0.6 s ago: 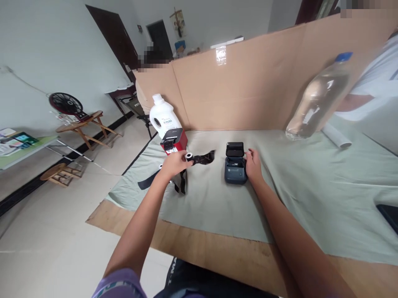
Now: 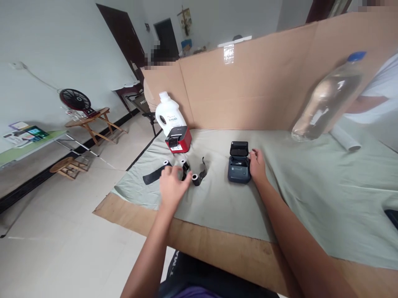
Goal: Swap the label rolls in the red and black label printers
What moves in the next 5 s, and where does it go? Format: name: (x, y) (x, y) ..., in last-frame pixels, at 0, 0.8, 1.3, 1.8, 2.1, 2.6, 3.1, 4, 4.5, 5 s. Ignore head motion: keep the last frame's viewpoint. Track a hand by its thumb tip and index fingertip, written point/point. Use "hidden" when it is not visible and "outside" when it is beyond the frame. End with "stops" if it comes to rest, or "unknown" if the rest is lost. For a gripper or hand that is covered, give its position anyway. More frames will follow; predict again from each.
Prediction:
black label roll with wide tail: (164, 167) (171, 150) (227, 161) (233, 156) (234, 162) (233, 162) (233, 163) hidden hidden hidden
left hand: (187, 172)/(181, 170) (171, 150)/(170, 141) (227, 160)/(226, 157) (239, 173)/(228, 159) (240, 175)/(229, 161) (240, 174)/(230, 163) (240, 174)/(231, 164) (242, 183)/(248, 184) (220, 165)/(223, 164) unknown
right hand: (252, 151)/(251, 148) (251, 150)/(251, 148) (233, 162)/(229, 160) (243, 150)/(239, 146) (243, 156)/(238, 153) (241, 158)/(235, 156) (241, 156)/(239, 153) (241, 161)/(240, 155) (240, 161)/(241, 155) (242, 185)/(245, 161)

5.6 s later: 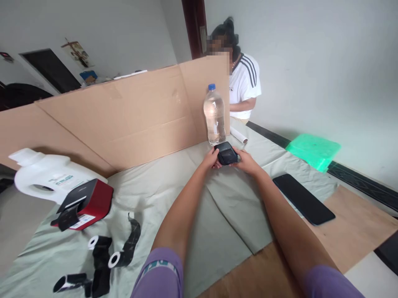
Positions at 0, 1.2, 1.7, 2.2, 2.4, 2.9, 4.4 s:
red label printer with black lid: (85, 204) (85, 204) (82, 206) (115, 188) (165, 190) (166, 196) (161, 201)
left hand: (219, 149)/(214, 149) (28, 219)/(33, 219) (58, 203)/(76, 193) (74, 187)/(98, 173) (137, 190)/(145, 176) (147, 195)/(149, 182) unknown
right hand: (229, 166)/(230, 147) (128, 192)/(132, 172) (80, 227)/(85, 191) (110, 228)/(131, 161) (163, 222)/(175, 168) (163, 224)/(171, 177) (158, 226)/(166, 181)

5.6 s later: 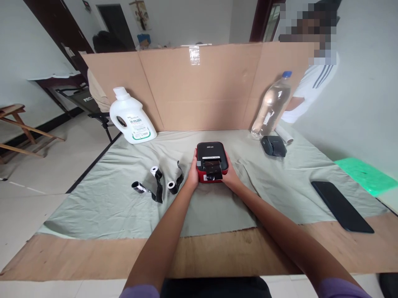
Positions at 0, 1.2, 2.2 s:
left hand: (195, 155)/(197, 147) (200, 162)/(198, 147) (197, 157)/(199, 147)

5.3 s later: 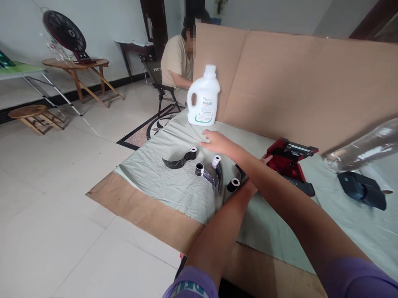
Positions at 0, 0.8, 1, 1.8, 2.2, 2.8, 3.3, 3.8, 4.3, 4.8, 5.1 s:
red label printer with black lid: (288, 164) hidden hidden (370, 200) (370, 200) (370, 200) (370, 200) (370, 200) (370, 200) (353, 189) (349, 189)
white label roll with black strip: (217, 163) (254, 155) (278, 151) (302, 162) (301, 163) (298, 159) (295, 159) (293, 170) (284, 175) (294, 182) (298, 184)
right hand: (197, 150)/(198, 139) (262, 158)/(262, 151) (294, 152)/(293, 147) (324, 165)/(309, 143) (325, 170)/(305, 138) (321, 168)/(307, 141) (300, 171)/(299, 163) (308, 170)/(297, 167) (285, 170)/(273, 167) (319, 155)/(314, 158) (319, 150)/(309, 151)

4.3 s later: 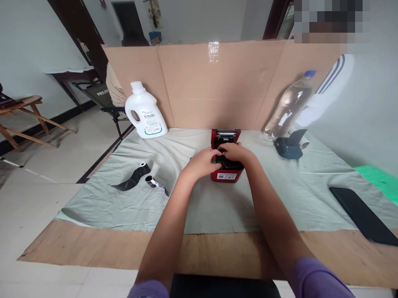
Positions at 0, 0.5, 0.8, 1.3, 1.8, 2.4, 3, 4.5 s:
left hand: (220, 166)/(223, 157) (226, 169)/(231, 160) (229, 164)/(234, 165) (223, 156)/(226, 151) (213, 159)/(214, 148) (214, 156)/(214, 148) (216, 156)/(217, 148) (215, 157)/(218, 148)
right hand: (224, 154)/(217, 154) (238, 134)/(239, 138) (236, 130)/(235, 133) (238, 157)/(236, 144) stops

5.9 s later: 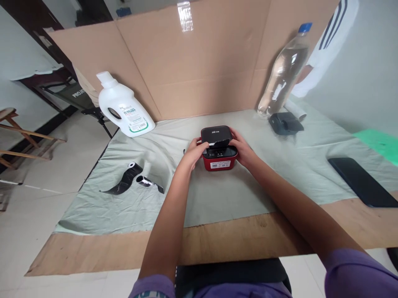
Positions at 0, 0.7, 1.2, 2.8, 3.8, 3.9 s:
black label printer: (285, 124) (285, 124) (285, 124) (285, 124) (210, 151) (209, 151)
red label printer with black lid: (218, 148) (220, 149) (225, 147) (141, 138) stops
left hand: (210, 146)/(206, 138) (208, 143)/(208, 142) (216, 143)/(214, 136) unknown
right hand: (228, 143)/(225, 128) (231, 140)/(227, 130) (228, 164)/(234, 140) (254, 130)/(254, 126) (209, 154)/(219, 141) (207, 156)/(218, 141)

